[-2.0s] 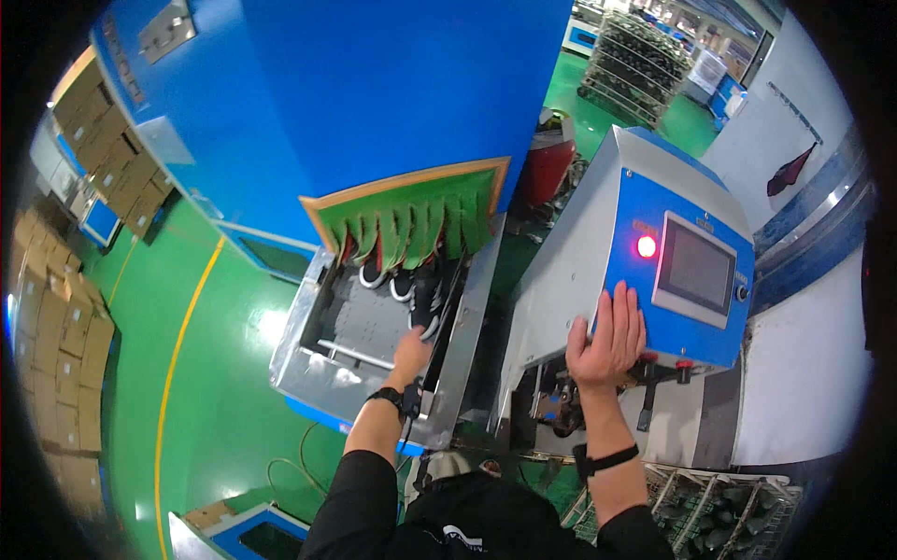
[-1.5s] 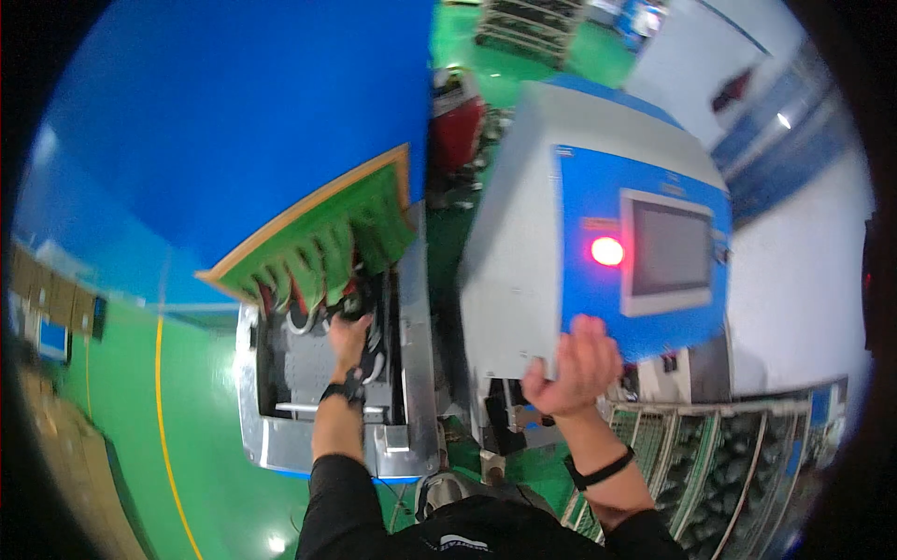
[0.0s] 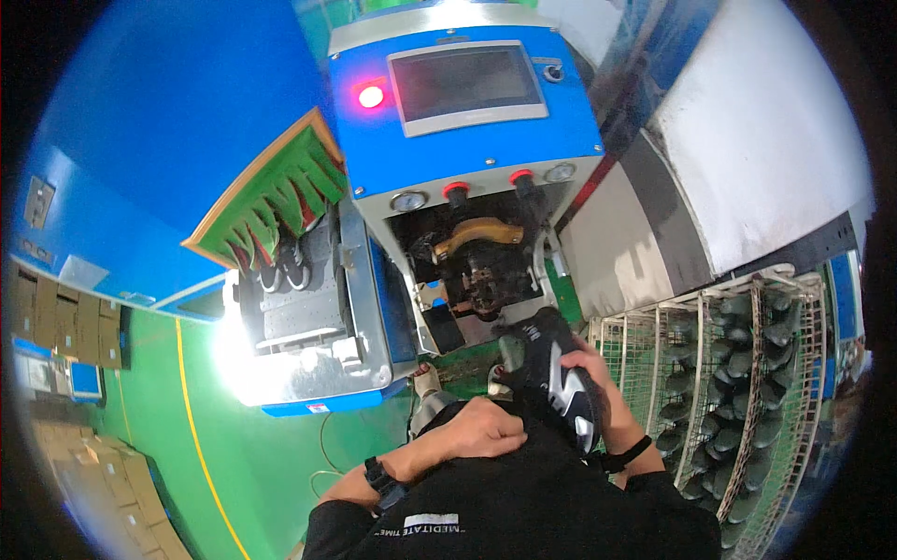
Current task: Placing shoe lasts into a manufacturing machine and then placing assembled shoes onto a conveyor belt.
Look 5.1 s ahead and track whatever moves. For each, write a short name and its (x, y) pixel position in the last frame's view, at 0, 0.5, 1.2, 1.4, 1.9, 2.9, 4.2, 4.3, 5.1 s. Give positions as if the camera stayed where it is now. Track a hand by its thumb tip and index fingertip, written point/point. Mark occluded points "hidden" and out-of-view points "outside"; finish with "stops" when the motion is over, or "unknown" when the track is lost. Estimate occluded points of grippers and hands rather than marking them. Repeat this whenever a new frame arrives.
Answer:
black sneaker with white trim: (558, 375) (512, 297) (503, 308) (515, 342) (532, 334) (482, 281) (441, 402) (439, 409) (666, 494)
green shoe last: hidden hidden hidden (472, 324) hidden hidden (478, 294) (481, 302) hidden
left hand: (519, 438)/(505, 432) (436, 375)/(433, 377) (446, 334)/(440, 340) (469, 335)/(465, 340) (483, 366)/(485, 354) (444, 342)/(437, 334) (423, 370)/(438, 374) (406, 365)/(425, 368) (592, 470)/(593, 450)
right hand: (562, 362)/(556, 329) (507, 293)/(516, 238) (514, 312)/(525, 259) (531, 335)/(522, 302) (551, 332)/(547, 296) (490, 279)/(502, 227) (479, 330)/(490, 300) (491, 349)/(509, 311) outside

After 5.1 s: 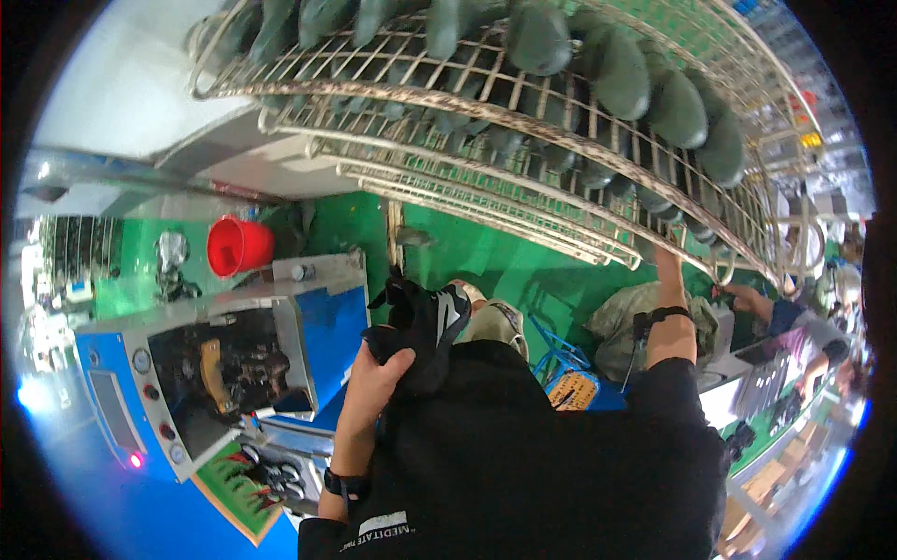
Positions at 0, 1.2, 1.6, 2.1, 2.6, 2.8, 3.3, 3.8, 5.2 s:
black sneaker with white trim: (421, 329) (331, 525) stops
black sneaker with white trim: (284, 499) (284, 499) (286, 502) (288, 500) (301, 545) (306, 532) (302, 487) (281, 498) (249, 375)
left hand: (409, 353)/(397, 332) (338, 511)/(344, 512) (284, 491)/(279, 505) (293, 507)/(292, 502) outside/(309, 542) (326, 549)/(318, 535) (320, 513)/(325, 501) (300, 516)/(294, 500) (289, 444)/(304, 448)
right hand: (664, 231)/(665, 221) (184, 481)/(163, 475) (187, 473)/(166, 478) (184, 487)/(165, 475) (117, 432)/(84, 399) (112, 368)/(86, 337) (102, 300)/(83, 279) (105, 350)/(86, 332) (236, 378)/(214, 342)

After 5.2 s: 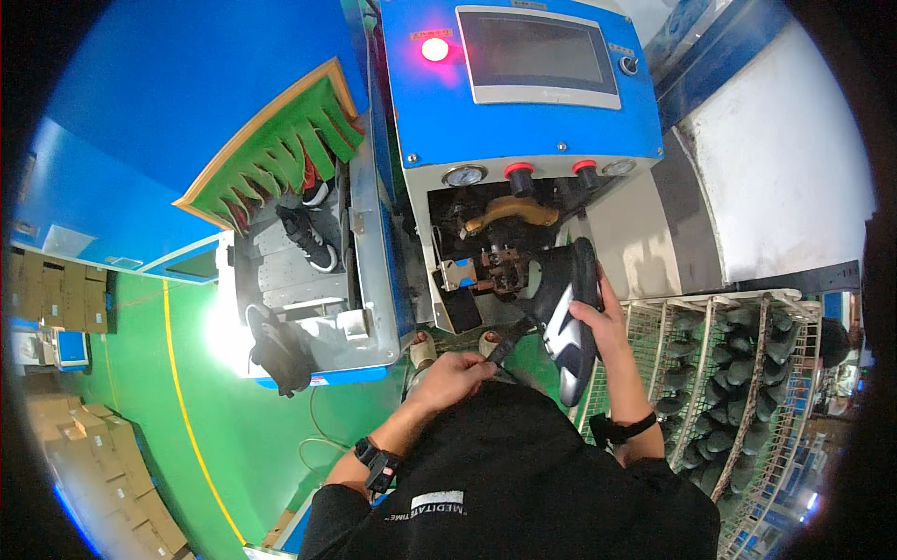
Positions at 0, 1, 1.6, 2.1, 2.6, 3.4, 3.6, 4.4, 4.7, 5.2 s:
black sneaker with white trim: (279, 350) (279, 350) (279, 350) (279, 350) (279, 350) (279, 350) (279, 350) (279, 350) (279, 350) (260, 339)
black sneaker with white trim: (569, 316) (534, 277) (493, 384) (471, 384) (577, 429) (592, 445) (583, 441) (593, 442) (488, 404) (282, 330)
green shoe last: hidden hidden (517, 287) (515, 289) (592, 490) hidden hidden hidden hidden hidden
left hand: (493, 364)/(486, 380) (481, 315)/(486, 332) (476, 328)/(497, 362) (458, 347)/(460, 346) (572, 408)/(553, 388) (576, 424)/(566, 418) (568, 420)/(558, 410) (565, 431)/(557, 422) (456, 412)/(444, 393) (307, 367)/(298, 363)
right hand: (573, 304)/(590, 263) (525, 265)/(553, 214) (502, 426)/(507, 381) (527, 335)/(537, 297) (589, 514)/(585, 503) (602, 522)/(597, 533) (600, 529)/(597, 524) (596, 504)/(600, 511) (551, 439)/(552, 431) (555, 360)/(556, 350)

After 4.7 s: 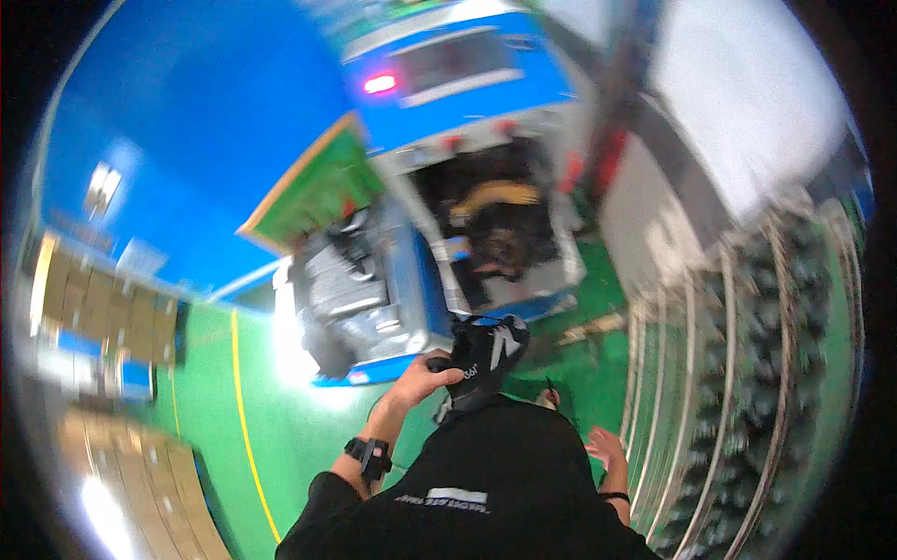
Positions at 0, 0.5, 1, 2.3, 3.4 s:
black sneaker with white trim: (325, 346) (306, 339) (328, 463) hidden hidden
black sneaker with white trim: (482, 360) (330, 327) (350, 443) hidden hidden
black sneaker with white trim: (353, 252) (353, 252) (353, 252) (345, 251) (308, 348)
left hand: (458, 375)/(452, 362) (345, 361)/(339, 360) (367, 475)/(359, 479) (366, 243)/(364, 237) (319, 359)/(301, 358)
right hand: (590, 433)/(593, 427) (583, 347)/(586, 340) (528, 323)/(523, 308) (400, 163)/(394, 136) (398, 153)/(396, 134)

